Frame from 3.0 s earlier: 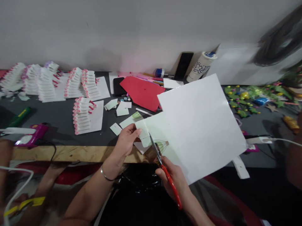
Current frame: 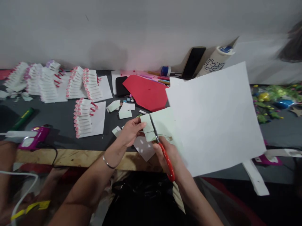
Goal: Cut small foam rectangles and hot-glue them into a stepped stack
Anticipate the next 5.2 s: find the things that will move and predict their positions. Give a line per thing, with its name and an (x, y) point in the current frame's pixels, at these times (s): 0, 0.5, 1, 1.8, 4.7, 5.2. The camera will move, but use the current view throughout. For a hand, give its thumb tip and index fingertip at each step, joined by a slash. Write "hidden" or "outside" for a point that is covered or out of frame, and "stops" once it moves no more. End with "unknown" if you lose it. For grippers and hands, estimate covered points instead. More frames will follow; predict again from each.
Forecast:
scissors with red and yellow handles: (161, 146) (164, 136) (167, 139) (155, 165) (251, 101) (215, 80)
large white foam sheet: (212, 121) (200, 135) (200, 135) (200, 135) (236, 14) (186, 23)
small pale green foam cutout: hidden (140, 124) (146, 139) (131, 138) (127, 126) (127, 126)
left hand: (149, 124)/(149, 122) (138, 123)/(138, 121) (147, 142)/(146, 136) (132, 139)/(128, 138) (126, 125)/(126, 123) (126, 126)/(126, 124)
right hand: (152, 142)/(156, 148) (151, 138)/(157, 129) (152, 144)/(158, 132) (147, 172)/(147, 160) (221, 95)/(245, 93) unknown

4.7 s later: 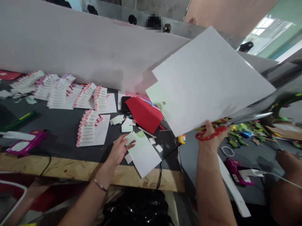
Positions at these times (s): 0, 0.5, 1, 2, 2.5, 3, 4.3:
scissors with red and yellow handles: (224, 127) (200, 111) (186, 100) (178, 134) stops
large white foam sheet: (208, 82) (182, 76) (166, 73) stops
small pale green foam cutout: (130, 138) (130, 139) (131, 139) (116, 137) hidden hidden hidden
bunch of small foam rectangles: (123, 122) (123, 122) (123, 122) (123, 122) (123, 122) (125, 127) (117, 120)
left hand: (130, 137)/(130, 136) (130, 138)/(129, 137) (130, 138)/(129, 136) (114, 139)/(116, 136) (115, 149)/(125, 143) (124, 135)/(126, 130) (120, 124)/(117, 119)

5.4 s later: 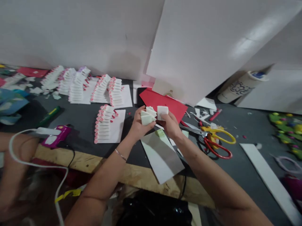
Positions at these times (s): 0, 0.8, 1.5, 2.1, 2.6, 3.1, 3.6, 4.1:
medium white and pale green foam panel: (162, 156) (162, 156) (162, 156) (162, 156) (162, 156) (162, 156) (162, 156) (160, 165)
thin white foam strip: (169, 133) (169, 133) (169, 133) (170, 127) (189, 128) (191, 128) hidden hidden
left hand: (155, 124)/(147, 113) (153, 118)/(153, 114) (145, 113)/(144, 111) (146, 113)/(145, 111) (144, 113)/(143, 111) (145, 113)/(144, 110) (144, 112)/(144, 110) (143, 110)/(143, 108)
right hand: (159, 116)/(156, 112) (165, 125)/(163, 116) (171, 141)/(169, 132) (176, 134)/(177, 129) (179, 134)/(175, 132) (187, 139)/(184, 135) (179, 129)/(183, 125) (162, 153)/(168, 149)

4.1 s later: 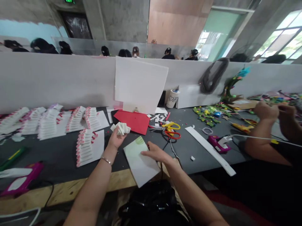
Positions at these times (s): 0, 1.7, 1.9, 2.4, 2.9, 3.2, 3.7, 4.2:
scissors with red and yellow handles: (168, 129) (168, 129) (168, 129) (168, 129) (172, 128) (188, 120) (194, 125) (194, 125)
medium white and pale green foam panel: (141, 161) (157, 133) (158, 131) (165, 147) (147, 143) stops
yellow hot glue gun: (169, 131) (169, 131) (169, 131) (169, 131) (169, 131) (169, 131) (171, 126) (178, 123)
bunch of small foam rectangles: (122, 129) (140, 136) stops
left hand: (120, 126)/(120, 125) (148, 149)/(155, 143) (147, 146)/(154, 140) (158, 169)/(162, 160) (170, 153)/(167, 148) (170, 141)/(168, 141) (177, 146)/(173, 143) (151, 142)/(150, 140)
right hand: (142, 153)/(146, 148) (165, 168)/(159, 166) (159, 165)/(154, 160) (179, 145)/(179, 148) (173, 132)/(172, 128) (188, 126)/(188, 124) (170, 130)/(171, 125) (179, 126)/(177, 128)

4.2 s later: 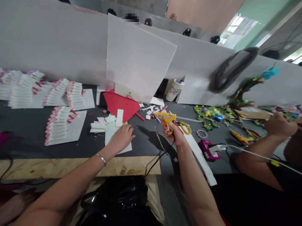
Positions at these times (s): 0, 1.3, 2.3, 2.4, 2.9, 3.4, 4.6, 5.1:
medium white and pale green foam panel: (117, 137) (117, 137) (117, 137) (117, 137) (117, 137) (137, 144) (139, 140) (139, 140)
yellow hot glue gun: (168, 121) (167, 126) (174, 125) (173, 125) (175, 127) (175, 126) (167, 118) (146, 111)
small white foam rectangle: (119, 118) (119, 118) (119, 122) (120, 122) (131, 146) (144, 165) (132, 146) (135, 132)
left hand: (135, 135)/(134, 132) (150, 133)/(151, 137) (122, 126)/(117, 124) (119, 127)/(117, 124) (127, 151)/(132, 143) (139, 169)/(145, 161) (128, 153)/(131, 144) (133, 139)/(132, 131)
right hand: (168, 124)/(166, 125) (160, 131)/(157, 129) (171, 124)/(170, 123) (171, 124)/(170, 123) (172, 123)/(171, 124) (172, 124)/(170, 123) (166, 126)/(163, 125) (153, 123)/(151, 125)

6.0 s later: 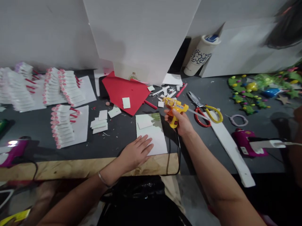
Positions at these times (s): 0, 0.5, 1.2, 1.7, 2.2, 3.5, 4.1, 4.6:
medium white and pale green foam panel: (151, 134) (151, 138) (151, 143) (144, 143) (148, 151) stops
yellow hot glue gun: (175, 109) (180, 108) (179, 108) (179, 108) (174, 116) (164, 127) (162, 127) (160, 131)
small white foam rectangle: (145, 123) (143, 126) (145, 159) (120, 120) (137, 134) (138, 131) stops
left hand: (150, 159)/(153, 148) (142, 133)/(146, 124) (145, 165)/(145, 153) (122, 122)/(122, 118) (138, 137)/(139, 123) (141, 138)/(135, 127) (137, 136)/(134, 127) (138, 138)/(134, 127)
right hand: (171, 109)/(168, 108) (174, 108)/(171, 107) (174, 108)/(171, 106) (174, 108)/(171, 106) (172, 117)/(161, 120) (157, 134)/(155, 136) (155, 133)/(154, 137) (154, 137)/(153, 140)

